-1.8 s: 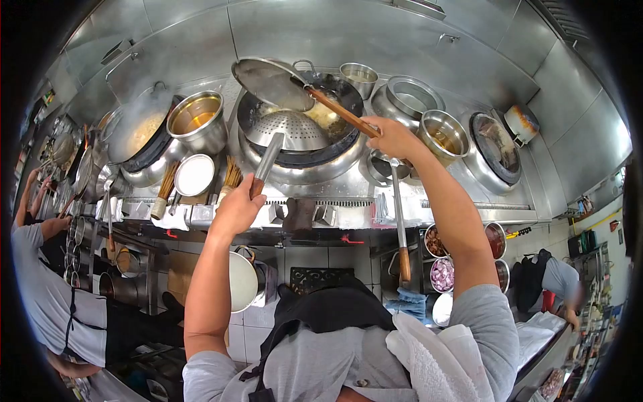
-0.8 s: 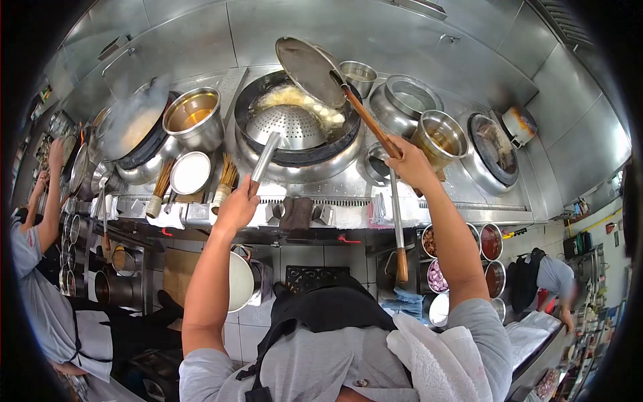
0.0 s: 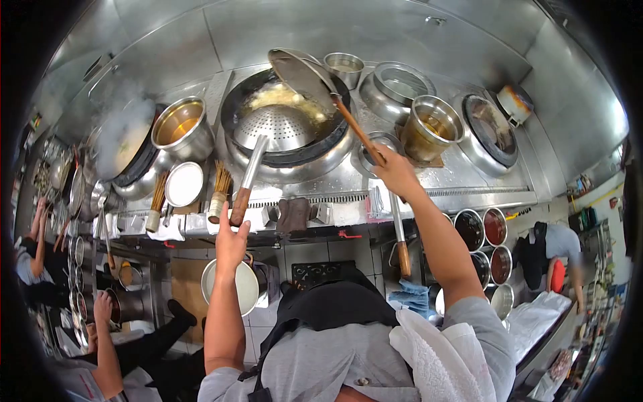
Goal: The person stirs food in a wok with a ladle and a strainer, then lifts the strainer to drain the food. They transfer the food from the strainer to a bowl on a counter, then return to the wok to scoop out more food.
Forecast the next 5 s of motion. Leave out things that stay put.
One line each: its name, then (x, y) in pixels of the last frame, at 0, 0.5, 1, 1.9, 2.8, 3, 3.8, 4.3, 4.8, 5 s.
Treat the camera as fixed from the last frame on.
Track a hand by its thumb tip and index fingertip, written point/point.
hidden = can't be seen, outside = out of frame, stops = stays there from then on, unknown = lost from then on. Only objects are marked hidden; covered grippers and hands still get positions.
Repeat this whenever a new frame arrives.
wooden-handled mesh skimmer: (302, 77) (300, 74) (284, 64) (443, 108) stops
left hand: (246, 225)/(225, 205) (297, 294)/(291, 283) (279, 323)/(279, 321) (282, 310)/(280, 309) (296, 334)/(290, 335) (300, 343)/(294, 344) outside outside stops
right hand: (375, 169)/(375, 144) (367, 164)/(366, 140) (351, 149)/(351, 125) (446, 189)/(442, 183) (363, 303)/(364, 300) (383, 303)/(383, 300) (343, 332)/(344, 328) (341, 342)/(340, 336) stops

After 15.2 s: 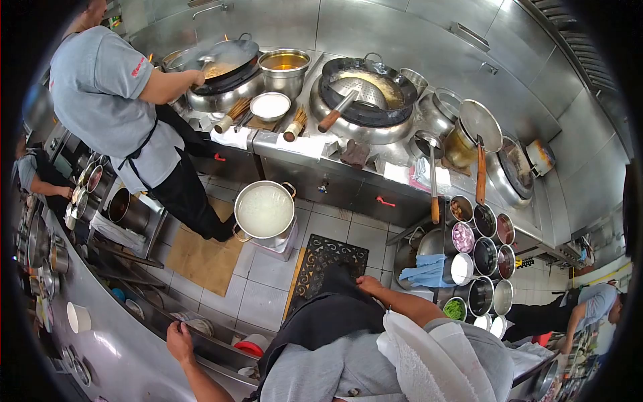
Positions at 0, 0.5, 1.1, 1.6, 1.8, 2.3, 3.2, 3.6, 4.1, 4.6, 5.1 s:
left hand: (181, 324)/(177, 324) (181, 325)/(176, 323) (181, 325)/(176, 324) (182, 325)/(177, 324) (182, 325)/(177, 324) (182, 324)/(177, 324) (226, 310)/(224, 308) (305, 293)/(300, 285) (336, 132)/(328, 115) (350, 105)/(346, 96) (348, 93)/(344, 90)
right hand: (355, 289)/(355, 284) (352, 288)/(354, 284) (352, 287)/(354, 283) (352, 287)/(354, 284) (353, 287)/(355, 284) (353, 286)/(355, 284) (361, 293)/(362, 291) (377, 292)/(377, 292) (381, 271)/(382, 271) (398, 272)/(400, 273) (388, 254)/(385, 254)

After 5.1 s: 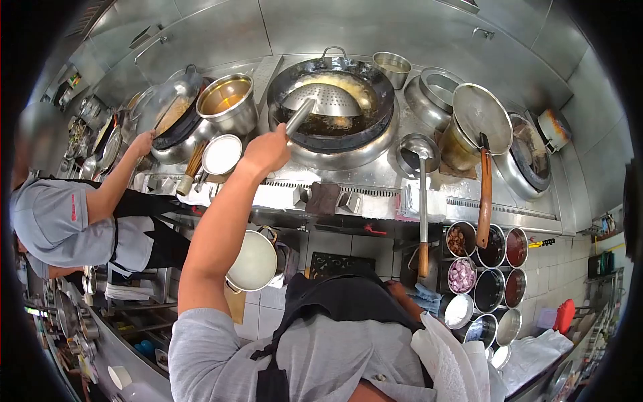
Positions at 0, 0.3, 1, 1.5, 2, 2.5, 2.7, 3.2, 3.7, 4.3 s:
perforated steel strainer scoop: (321, 100) (318, 110) (316, 114) (323, 104) (318, 116) (316, 116) (318, 116) (316, 116) (310, 114) (304, 114)
wooden-handled mesh skimmer: (482, 119) (482, 119) (482, 119) (482, 119) (482, 119) (482, 119) (482, 119) (480, 117) (384, 55) (333, 69)
left hand: (283, 143)/(280, 136) (277, 165)/(272, 149) (270, 169)/(265, 147) (284, 155)/(280, 141) (278, 177)/(272, 154) (271, 172)/(268, 151) (278, 175)/(273, 152) (271, 172)/(266, 149) (252, 157)/(249, 139) (252, 157)/(248, 138)
right hand: (382, 289)/(380, 286) (381, 289)/(381, 288) (388, 304)/(388, 302) (386, 306)/(384, 302) (388, 295)/(388, 296) (412, 272)/(410, 274) (438, 284)/(437, 284) (464, 166)/(462, 163) (421, 121)/(419, 103) (383, 127)/(378, 110)

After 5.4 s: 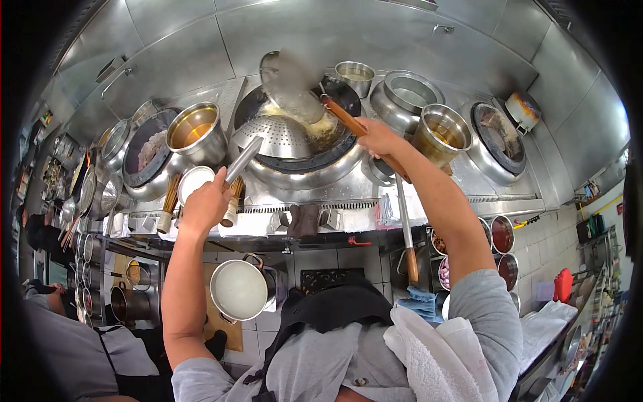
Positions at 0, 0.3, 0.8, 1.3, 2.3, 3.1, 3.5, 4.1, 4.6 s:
wooden-handled mesh skimmer: (292, 87) (332, 63) (312, 84) (289, 65) (310, 67) (299, 80) (301, 93) (313, 82) (287, 77)
left hand: (229, 192)/(222, 171) (240, 196)/(233, 174) (239, 194)/(231, 171) (235, 196)/(227, 174) (232, 194)/(224, 174) (237, 193)/(229, 172) (234, 195)/(227, 174) (238, 196)/(231, 175) (245, 192)/(236, 172)
right hand: (361, 142)/(350, 124) (391, 130)/(384, 110) (366, 143)/(358, 124) (359, 128)/(350, 105) (379, 106)/(368, 91) (386, 146)/(380, 119) (372, 157)/(366, 135) (368, 141)/(360, 121) (359, 137)/(355, 112)

